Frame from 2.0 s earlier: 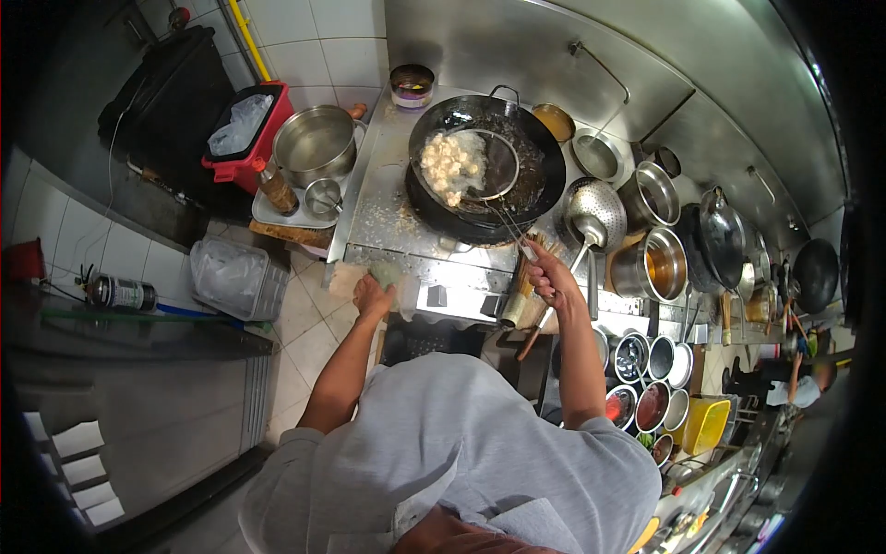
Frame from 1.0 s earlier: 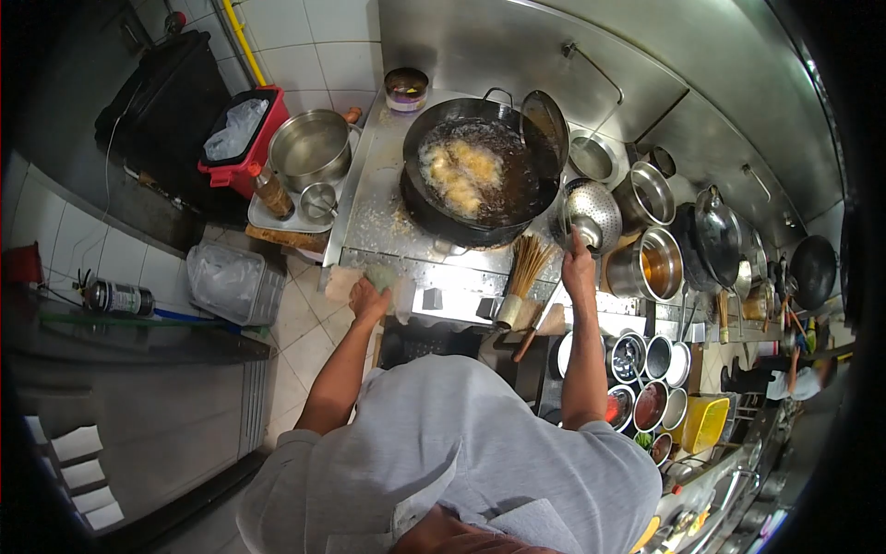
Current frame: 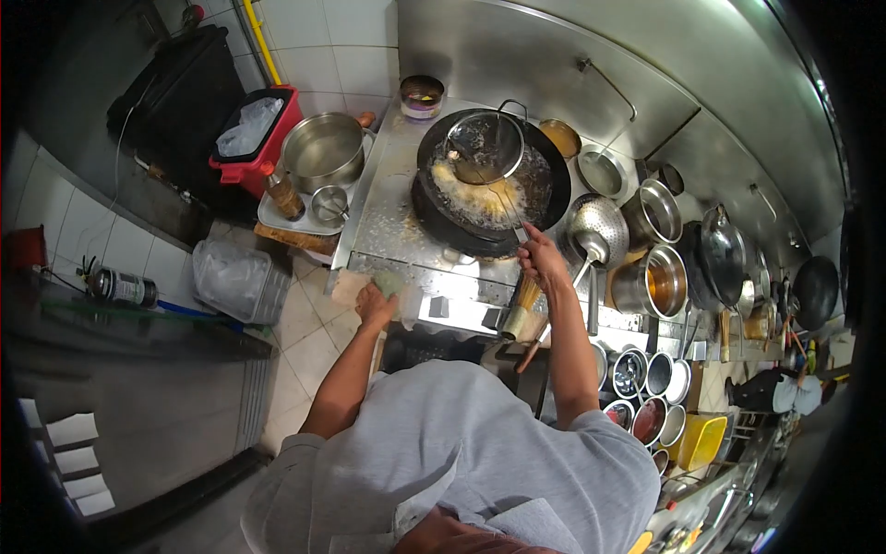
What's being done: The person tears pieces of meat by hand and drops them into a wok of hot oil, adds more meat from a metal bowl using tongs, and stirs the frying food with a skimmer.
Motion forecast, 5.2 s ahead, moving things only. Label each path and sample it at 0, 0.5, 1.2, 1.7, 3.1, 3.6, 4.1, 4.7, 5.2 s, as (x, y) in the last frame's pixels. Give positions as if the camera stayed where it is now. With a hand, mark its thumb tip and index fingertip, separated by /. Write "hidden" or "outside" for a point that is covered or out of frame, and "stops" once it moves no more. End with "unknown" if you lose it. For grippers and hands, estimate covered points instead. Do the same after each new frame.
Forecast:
wire mesh skimmer: (485, 148) (500, 141) (429, 86) (551, 135) (502, 180) (497, 163) (530, 158) (654, 209) (662, 209)
right hand: (525, 244)/(525, 224) (533, 254)/(535, 232) (470, 131)/(470, 126) (577, 249)/(582, 229) (540, 291)/(537, 270) (542, 296)/(545, 274) (560, 296)/(567, 274) (639, 293)/(642, 283) (662, 297)/(658, 291)

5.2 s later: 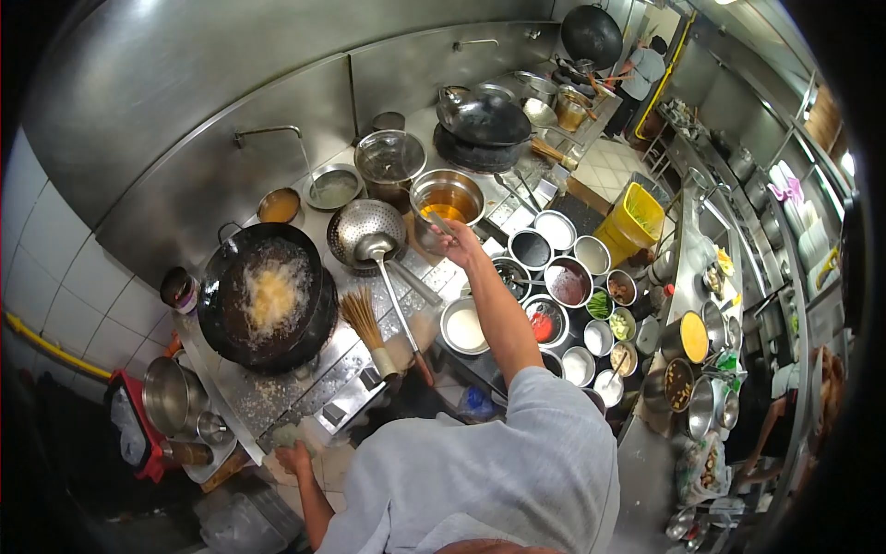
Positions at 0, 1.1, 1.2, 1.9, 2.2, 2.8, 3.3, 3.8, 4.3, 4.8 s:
left hand: (299, 442)/(278, 447) (298, 440)/(280, 447) (297, 440)/(279, 446) (289, 438)/(281, 446) (290, 437)/(279, 445) (294, 441)/(283, 446) (310, 428)/(286, 415) (343, 421)/(342, 410) (356, 429)/(356, 422) (444, 420)/(445, 414)
right hand: (445, 220)/(438, 220) (367, 416)/(381, 411) (369, 416)/(380, 409) (388, 424)/(385, 411) (403, 420)/(407, 410) (420, 419)/(422, 409) (460, 424)/(459, 432) (468, 497)/(464, 502) (595, 494)/(585, 492) (638, 520)/(631, 519)

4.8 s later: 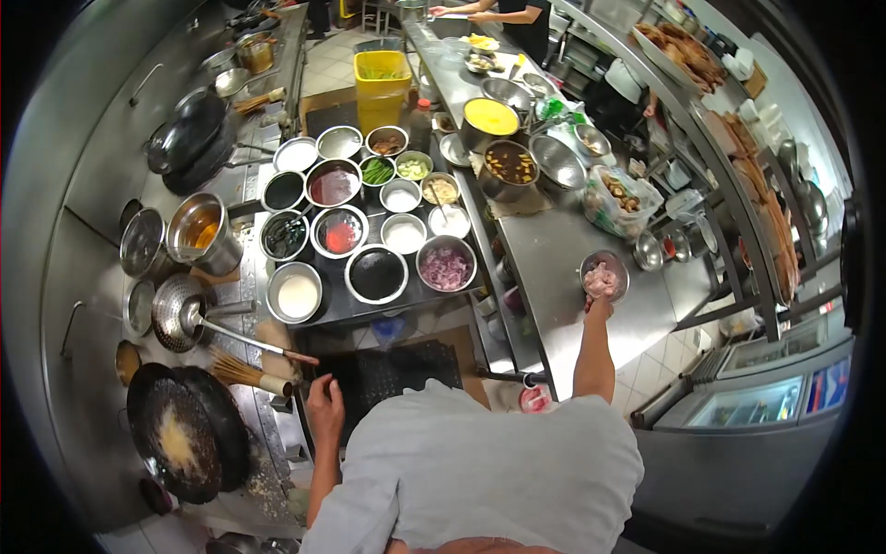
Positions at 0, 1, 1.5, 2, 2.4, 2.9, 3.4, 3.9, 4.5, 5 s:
wire mesh skimmer: (143, 241) (143, 241) (140, 252) (145, 398) (182, 442) (198, 450) (195, 450) stops
metal meat bowl: (602, 277) (231, 451) (256, 509) (271, 528) (281, 531) (286, 539) (299, 552) outside outside outside
metal tongs: hidden hidden (275, 547) (275, 547) (275, 547) (275, 547) (275, 547) (275, 547) (275, 549) outside
left hand: (333, 385)/(330, 379) (251, 479)/(252, 477) (286, 527)/(286, 526) (302, 540)/(302, 540) (312, 542)/(313, 543) (318, 550)/(321, 550) outside outside outside outside
right hand: (601, 287)/(595, 291) (233, 293)/(239, 288) (176, 281)/(173, 282) (184, 371)/(169, 373) (205, 424)/(194, 423) (253, 465)/(238, 452) (262, 484)/(239, 462) (255, 548)/(242, 532) (272, 542)/(272, 537) outside/(239, 547)

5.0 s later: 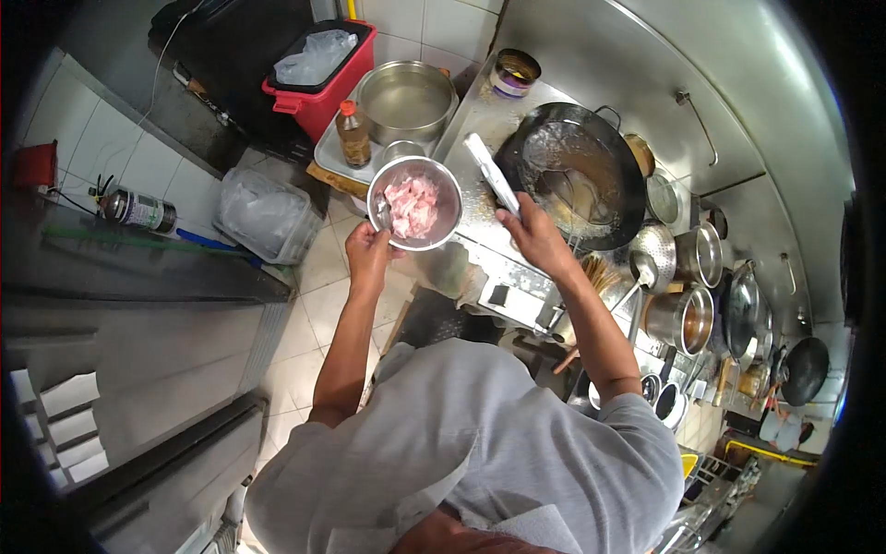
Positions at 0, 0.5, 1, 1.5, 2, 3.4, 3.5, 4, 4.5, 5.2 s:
metal meat bowl: (414, 204) (489, 192) (488, 196) (471, 202) (498, 195) (507, 201) (504, 203) (494, 204) stops
metal tongs: (493, 175) (528, 222) (584, 175) (586, 146) (525, 210) (546, 201) (559, 196) (597, 146) (554, 189) (576, 162)
left hand: (388, 230)/(389, 232) (461, 219)/(461, 220) (464, 219)/(464, 221) (448, 227)/(449, 229) (473, 217)/(473, 221) (480, 222)/(481, 225) (479, 223)/(479, 224) (469, 227)/(471, 229) stops
right hand: (503, 217)/(508, 211) (552, 245)/(562, 239) (603, 199)/(608, 197) (593, 163)/(599, 164) (553, 231)/(556, 224) (568, 220)/(574, 216) (579, 216)/(583, 214) (613, 154)/(617, 156) (576, 207)/(580, 199) (591, 178)/(596, 177)

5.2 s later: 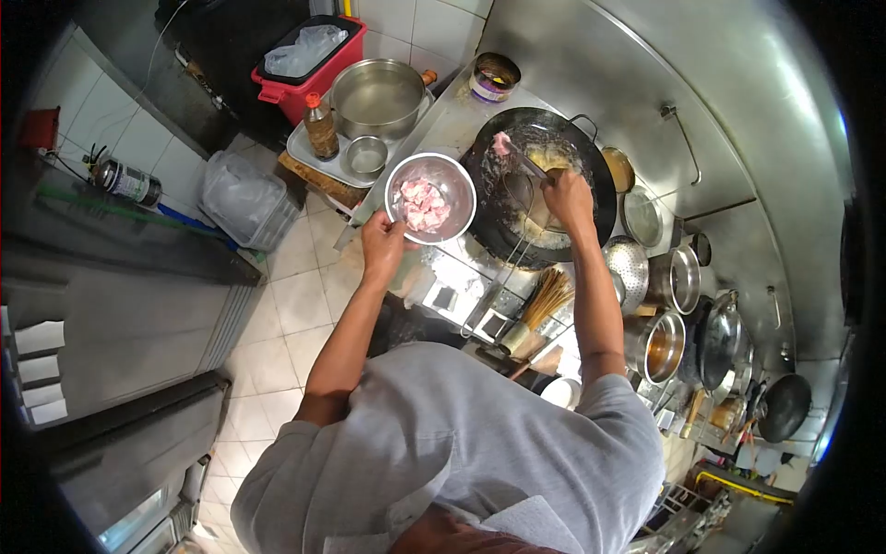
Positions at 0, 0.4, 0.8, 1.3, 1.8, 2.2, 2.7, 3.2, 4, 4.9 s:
metal meat bowl: (429, 198) (426, 196) (451, 198) (452, 201) (448, 197) (445, 193) (436, 192) (437, 188) (432, 195) (471, 205)
metal tongs: (529, 165) (526, 148) (460, 202) (585, 179) (528, 199) (502, 212) (531, 155) (449, 219) (584, 163) (492, 216)
left hand: (403, 221)/(404, 222) (398, 219)/(400, 221) (418, 221)/(420, 222) (422, 221)/(423, 221) (417, 219)/(419, 219) (417, 216)/(419, 218) (407, 218)/(408, 218) (409, 212)/(411, 214) (402, 219)/(405, 218) (436, 222)/(436, 226)
right hand: (543, 182)/(550, 182) (534, 171)/(543, 169) (486, 224)/(492, 216) (595, 203)/(601, 201) (550, 221)/(557, 216) (519, 231)/(525, 227) (542, 167)/(551, 167) (474, 241)/(481, 235) (590, 163)/(594, 172) (507, 235)/(516, 232)

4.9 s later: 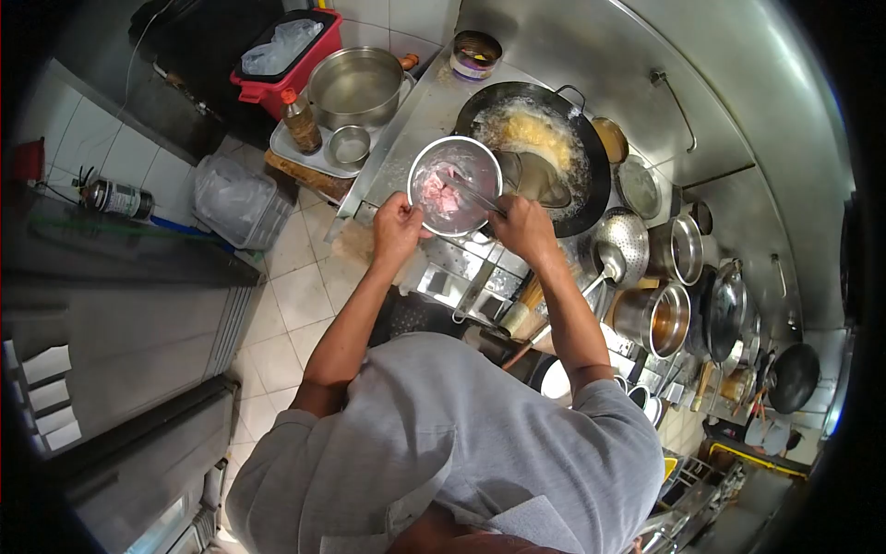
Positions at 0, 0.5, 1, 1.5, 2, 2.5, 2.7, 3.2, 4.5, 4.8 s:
metal meat bowl: (454, 186) (446, 184) (434, 178) (433, 173) (421, 177) (424, 178) (434, 184) (437, 183) (444, 338) (469, 445)
metal tongs: (476, 195) (575, 161) (520, 178) (484, 204) (514, 127) (445, 203) (444, 202) (514, 173) (556, 414) (523, 495)
left hand: (419, 206)/(420, 211) (413, 206)/(414, 210) (405, 203)/(408, 204) (406, 200)/(406, 203) (392, 204)/(394, 205) (393, 205)/(395, 208) (400, 209)/(402, 213) (407, 207)/(408, 209) (414, 324)/(417, 314) (459, 429)/(465, 423)
right hand: (493, 214)/(503, 210) (583, 181)/(588, 182) (541, 200)/(551, 198) (503, 222)/(509, 216) (523, 146)/(533, 144) (477, 215)/(482, 209) (481, 216)/(483, 214) (537, 195)/(543, 191) (534, 428)/(536, 422) (497, 501)/(504, 496)

